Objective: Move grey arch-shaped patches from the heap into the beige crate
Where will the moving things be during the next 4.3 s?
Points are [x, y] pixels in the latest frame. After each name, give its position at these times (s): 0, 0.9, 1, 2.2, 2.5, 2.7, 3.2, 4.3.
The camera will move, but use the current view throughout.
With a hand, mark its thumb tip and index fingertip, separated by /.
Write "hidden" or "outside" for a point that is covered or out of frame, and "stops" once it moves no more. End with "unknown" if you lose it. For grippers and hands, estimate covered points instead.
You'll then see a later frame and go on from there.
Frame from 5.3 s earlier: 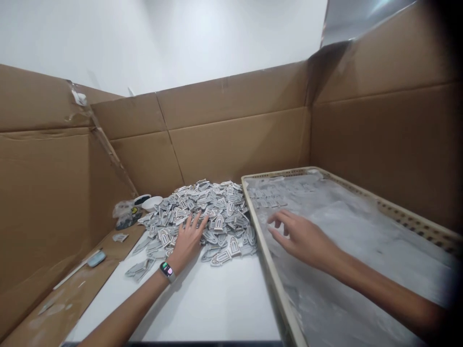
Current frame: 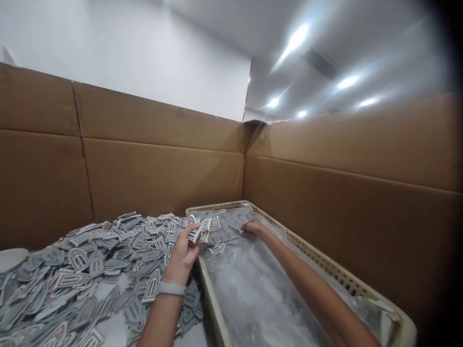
grey arch-shaped patch: [217, 249] [215, 250] [215, 250] [241, 229] hidden hidden hidden hidden
grey arch-shaped patch: hidden hidden hidden hidden [216, 228] [218, 227] [247, 222] hidden
right hand: [237, 228]/[243, 226] [219, 258]/[213, 250] [219, 257]/[216, 249] [240, 223]/[241, 226] [219, 225]/[213, 223] [220, 220]/[218, 221] [250, 224]/[248, 227] [212, 234]/[216, 222]

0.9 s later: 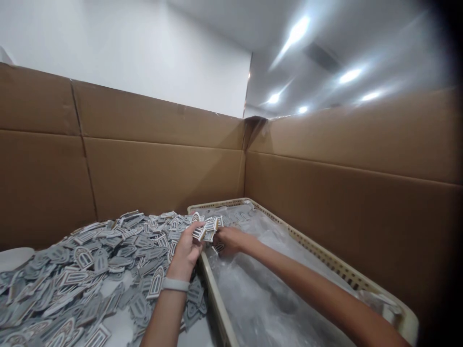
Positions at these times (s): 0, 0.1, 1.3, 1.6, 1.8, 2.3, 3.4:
grey arch-shaped patch: [218, 247] [218, 247] [243, 226] hidden hidden hidden hidden
grey arch-shaped patch: hidden hidden hidden [219, 226] [221, 224] [249, 219] hidden
right hand: [222, 255]/[216, 248] [222, 255]/[218, 246] [242, 221]/[243, 224] [221, 223]/[216, 221] [223, 217]/[220, 218] [252, 221]/[250, 225] [215, 232]/[218, 220]

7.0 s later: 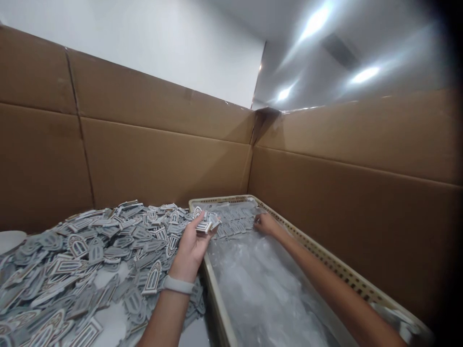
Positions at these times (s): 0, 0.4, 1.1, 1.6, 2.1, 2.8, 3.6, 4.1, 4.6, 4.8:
bunch of grey arch-shaped patches: [206, 223] [206, 223] [206, 222] [205, 227] [184, 239] [175, 247] [215, 257] [217, 243] [200, 242] [201, 237]
grey arch-shaped patch: hidden hidden hidden [212, 221] [218, 235] [210, 249] hidden hidden hidden hidden
grey arch-shaped patch: hidden hidden hidden hidden hidden hidden [228, 231] [247, 216] [231, 237] [223, 244]
left hand: [205, 213]/[204, 211] [206, 212]/[204, 212] [205, 213]/[204, 211] [209, 215]/[209, 214] [185, 225]/[185, 222] [177, 233]/[180, 229] [220, 237]/[222, 232] [214, 225]/[220, 223] [201, 226]/[203, 222] [203, 221]/[206, 218]
right hand: [257, 224]/[255, 223] [250, 223]/[246, 220] [249, 224]/[249, 222] [212, 222]/[213, 223] [217, 234]/[223, 236] [210, 250]/[208, 245] [225, 218]/[223, 218] [244, 204]/[235, 202] [228, 231]/[227, 236] [223, 244]/[225, 244]

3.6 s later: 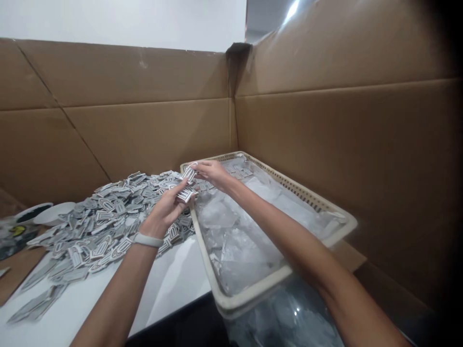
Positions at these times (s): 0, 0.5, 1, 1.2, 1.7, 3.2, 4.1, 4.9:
bunch of grey arch-shaped patches: [187, 194] [188, 185] [176, 186] [177, 183] [181, 187] [183, 188] [184, 187] [187, 194]
grey arch-shaped patch: [190, 173] [208, 162] [209, 184] [204, 190] [201, 185] hidden hidden hidden
left hand: [188, 180]/[192, 178] [183, 173]/[188, 171] [174, 175]/[176, 173] [176, 172]/[179, 170] [181, 175]/[185, 176] [178, 170]/[197, 179] [171, 169]/[185, 176] [180, 173]/[193, 181]
right hand: [190, 166]/[189, 166] [208, 154]/[200, 153] [209, 181]/[208, 184] [206, 191]/[207, 190] [201, 177]/[199, 177] [177, 191]/[183, 186] [222, 192]/[221, 195] [209, 176]/[211, 176]

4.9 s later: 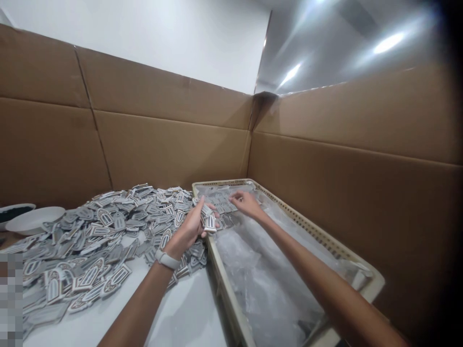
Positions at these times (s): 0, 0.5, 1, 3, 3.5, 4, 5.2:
bunch of grey arch-shaped patches: [208, 220] [217, 227] [212, 218] [208, 212] [210, 208] [211, 204] hidden
left hand: [205, 196]/[215, 206] [219, 200]/[227, 208] [212, 210]/[213, 204] [206, 200]/[208, 199] unknown
right hand: [228, 201]/[228, 201] [216, 206]/[217, 203] unknown

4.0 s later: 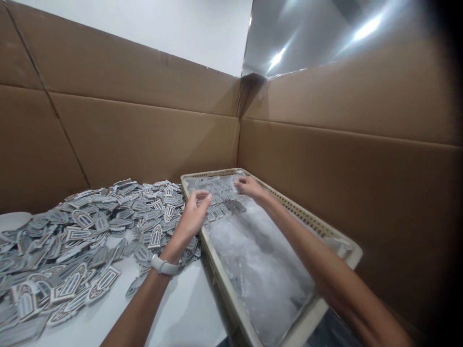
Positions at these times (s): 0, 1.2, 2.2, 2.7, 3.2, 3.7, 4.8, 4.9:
left hand: [210, 194]/[208, 194] [139, 294]/[150, 252] [141, 243]/[158, 212] [144, 238]/[159, 217] [141, 245]/[165, 218] [154, 243]/[172, 217] [151, 240]/[169, 224] [147, 240]/[166, 224]

